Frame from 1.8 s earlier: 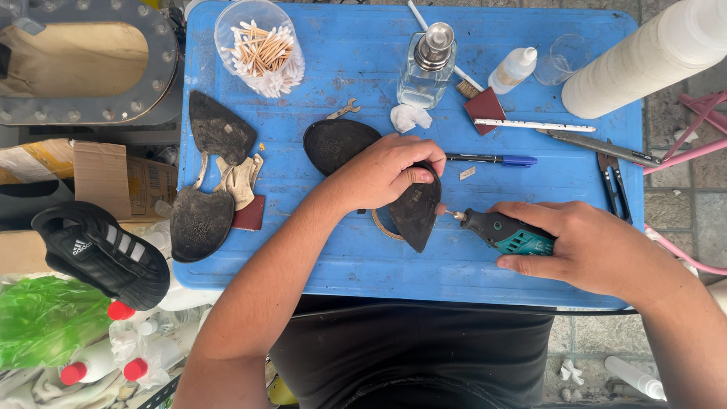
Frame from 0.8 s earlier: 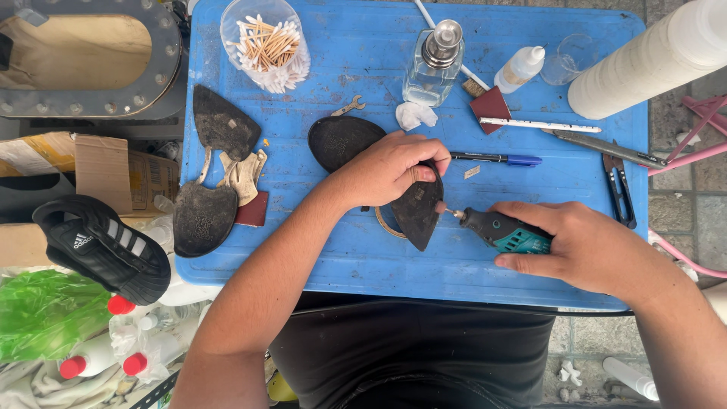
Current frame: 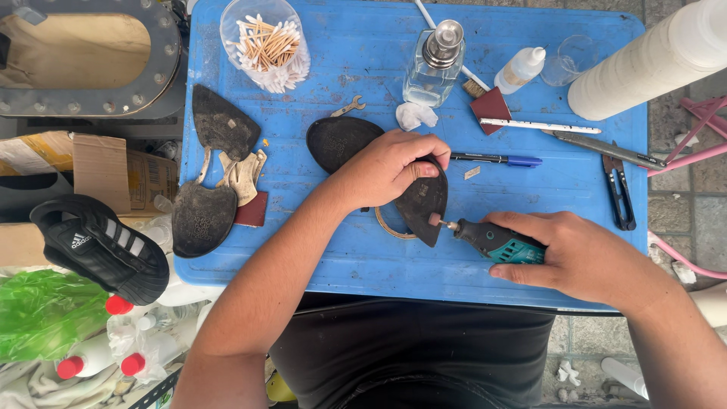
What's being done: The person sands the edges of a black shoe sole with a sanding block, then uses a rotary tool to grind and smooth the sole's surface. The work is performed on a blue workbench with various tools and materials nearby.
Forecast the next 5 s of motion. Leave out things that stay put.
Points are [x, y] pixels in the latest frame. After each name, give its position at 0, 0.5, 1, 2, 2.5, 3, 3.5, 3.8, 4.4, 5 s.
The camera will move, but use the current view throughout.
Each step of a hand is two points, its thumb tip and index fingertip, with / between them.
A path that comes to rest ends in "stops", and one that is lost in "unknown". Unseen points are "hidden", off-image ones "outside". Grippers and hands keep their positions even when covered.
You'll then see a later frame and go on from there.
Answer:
left hand: [441, 170]/[442, 164] [439, 159]/[449, 155] [444, 148]/[450, 147] [449, 157]/[445, 152] stops
right hand: [490, 277]/[486, 221] [493, 267]/[493, 212] [498, 266]/[496, 210] [493, 276]/[491, 217] [493, 270]/[494, 213] [493, 280]/[490, 224] [492, 288]/[487, 230] stops

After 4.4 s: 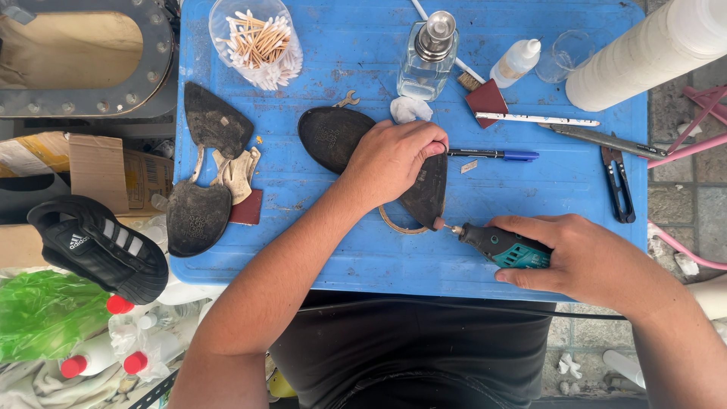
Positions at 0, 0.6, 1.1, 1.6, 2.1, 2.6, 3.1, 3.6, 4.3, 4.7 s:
teal and black rotary tool: [515, 250] [514, 250] [516, 251] [521, 228] [519, 239] [519, 232] [517, 238] [515, 248] [518, 230] [514, 244]
left hand: [444, 149]/[440, 146] [442, 147]/[438, 145] [439, 148]/[438, 145] [437, 149]/[439, 149] [436, 148]/[439, 149] [428, 152]/[438, 152] [427, 152]/[437, 154] [425, 152]/[436, 153] [438, 153]/[442, 157] [438, 151]/[441, 156]
right hand: [491, 282]/[487, 225] [492, 283]/[486, 225] [499, 282]/[490, 223] [500, 262]/[495, 204] [498, 272]/[493, 220] [495, 269]/[492, 214] [491, 273]/[488, 221] [495, 283]/[485, 232] [493, 266]/[492, 209] [494, 281]/[485, 227]

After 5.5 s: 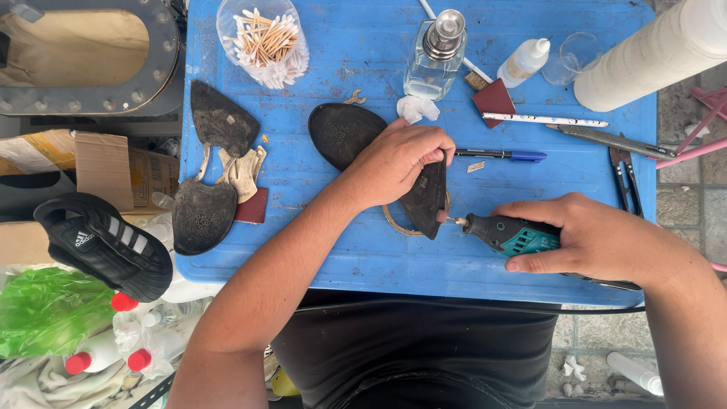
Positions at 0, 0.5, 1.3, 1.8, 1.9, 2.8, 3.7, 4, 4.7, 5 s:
black shoe sole: [421, 193] [421, 193] [421, 193] [421, 193] [420, 193] [414, 199] [412, 207] stops
teal and black rotary tool: [523, 237] [519, 245] [521, 237] [519, 243] [517, 246] [535, 234] [525, 224] [525, 224] [522, 229] [534, 227]
left hand: [443, 154]/[444, 160] [443, 154]/[445, 161] [443, 155]/[443, 163] [442, 154]/[443, 161] [442, 153]/[444, 161] [431, 171]/[439, 161] [436, 186]/[443, 176] [436, 186]/[442, 176] [436, 182]/[440, 175] [439, 187]/[448, 178]
right hand: [501, 273]/[492, 223] [499, 280]/[486, 224] [501, 273]/[495, 221] [498, 280]/[491, 229] [495, 283]/[486, 229] [509, 269]/[513, 214] [496, 253]/[502, 201] [497, 255]/[502, 203] [495, 260]/[496, 207] [505, 257]/[504, 202]

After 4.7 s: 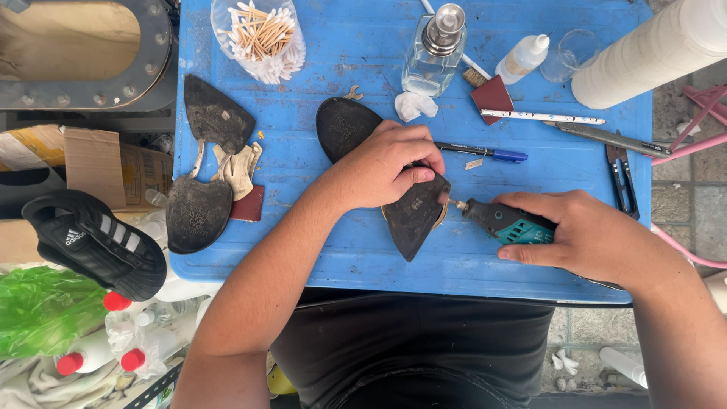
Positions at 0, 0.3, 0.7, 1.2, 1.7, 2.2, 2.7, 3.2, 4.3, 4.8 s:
right hand: [492, 257]/[493, 204] [502, 254]/[501, 199] stops

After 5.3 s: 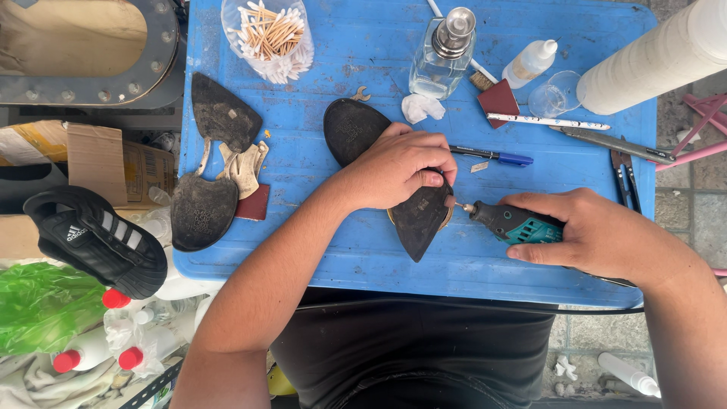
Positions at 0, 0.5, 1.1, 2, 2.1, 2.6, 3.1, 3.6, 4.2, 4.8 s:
teal and black rotary tool: [527, 227] [529, 222] [527, 226] [530, 224] [530, 224] [527, 228] [528, 223] [527, 226] [544, 227] [535, 225]
right hand: [500, 258]/[500, 208] [504, 255]/[507, 204] [501, 256]/[504, 206] [503, 256]/[504, 204] [500, 256]/[499, 202] [501, 261]/[498, 206] [505, 258]/[502, 208] [501, 259]/[498, 211] [521, 264]/[517, 212] [509, 259]/[502, 200]

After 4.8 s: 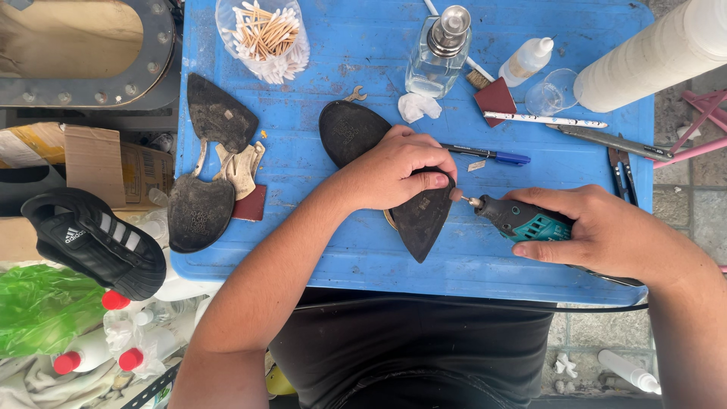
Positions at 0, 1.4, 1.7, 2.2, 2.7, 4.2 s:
teal and black rotary tool: [533, 224] [526, 227] [520, 234] [529, 228] [529, 228] [522, 239]
right hand: [507, 257]/[500, 199] [504, 261]/[497, 214] [505, 266]/[491, 218] [506, 261]/[499, 206] [503, 261]/[500, 207] [504, 270]/[495, 221]

